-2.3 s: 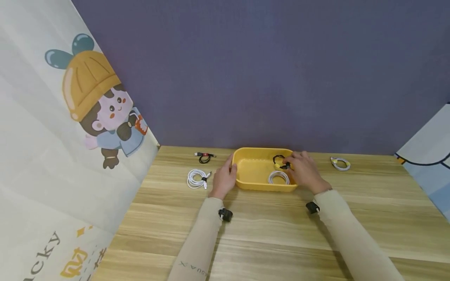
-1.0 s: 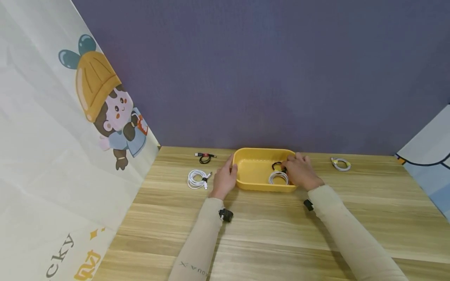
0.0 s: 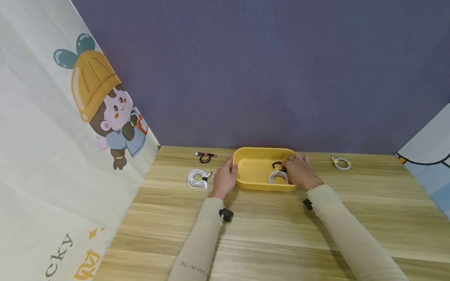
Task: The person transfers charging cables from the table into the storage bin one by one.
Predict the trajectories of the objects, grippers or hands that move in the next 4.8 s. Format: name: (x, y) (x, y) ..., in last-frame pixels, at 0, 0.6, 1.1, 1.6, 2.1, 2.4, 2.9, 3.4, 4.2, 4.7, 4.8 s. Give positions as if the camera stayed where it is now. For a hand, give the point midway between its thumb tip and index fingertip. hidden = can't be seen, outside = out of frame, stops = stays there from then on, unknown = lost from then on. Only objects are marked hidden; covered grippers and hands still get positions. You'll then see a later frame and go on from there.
white coiled cable with yellow tie: (342, 163) (342, 163) (342, 163) (342, 163) (342, 163) (342, 163) (342, 163) (342, 163) (338, 170) (331, 173) (329, 173)
right hand: (287, 171) (288, 173) (290, 166) (295, 165) (295, 165) (295, 165) (320, 162) (339, 167) (338, 173) (335, 176) (335, 177)

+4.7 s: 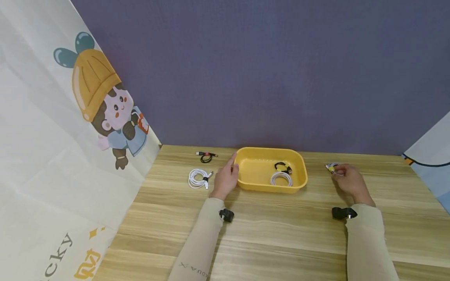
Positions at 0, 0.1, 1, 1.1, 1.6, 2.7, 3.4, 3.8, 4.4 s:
white coiled cable with yellow tie: (335, 168) (333, 168) (330, 170) (330, 170) (328, 170) (326, 169) (325, 166) (324, 164) (322, 162)
right hand: (338, 172) (337, 172) (333, 176) (333, 176) (332, 177) (330, 175) (330, 172) (328, 170) (327, 168)

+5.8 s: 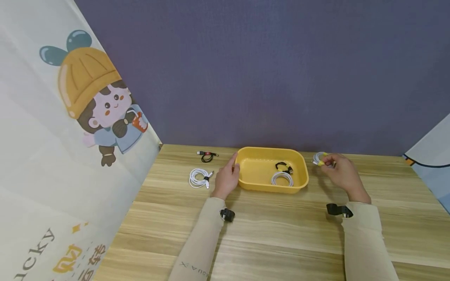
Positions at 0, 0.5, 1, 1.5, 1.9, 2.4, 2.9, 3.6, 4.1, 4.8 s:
white coiled cable with yellow tie: (321, 158) (318, 164) (316, 163) (312, 145) (308, 145) (305, 146) (300, 151) (293, 153) (289, 153) (282, 159)
right hand: (326, 165) (323, 171) (321, 171) (318, 151) (315, 152) (312, 153) (308, 158) (299, 160) (296, 159) (288, 166)

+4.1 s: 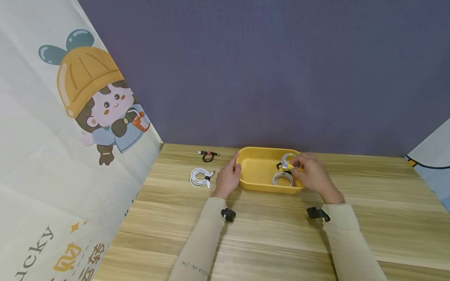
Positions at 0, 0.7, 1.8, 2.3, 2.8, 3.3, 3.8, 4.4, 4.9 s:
white coiled cable with yellow tie: (288, 161) (281, 167) (269, 176) (266, 178) (262, 180) (258, 175) (252, 186) (242, 204) (241, 205)
left hand: (240, 158) (239, 160) (238, 163) (237, 163) (236, 165) (235, 160) (232, 166) (225, 177) (225, 177)
right hand: (295, 168) (287, 175) (273, 185) (270, 185) (267, 186) (263, 180) (258, 191) (246, 209) (246, 210)

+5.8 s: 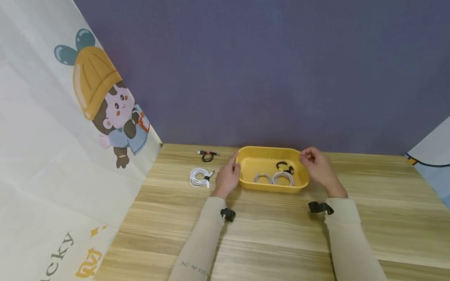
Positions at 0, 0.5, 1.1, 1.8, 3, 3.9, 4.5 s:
left hand: (240, 157) (240, 157) (239, 158) (239, 157) (197, 171) (197, 176) (196, 175)
right hand: (303, 157) (308, 166) stops

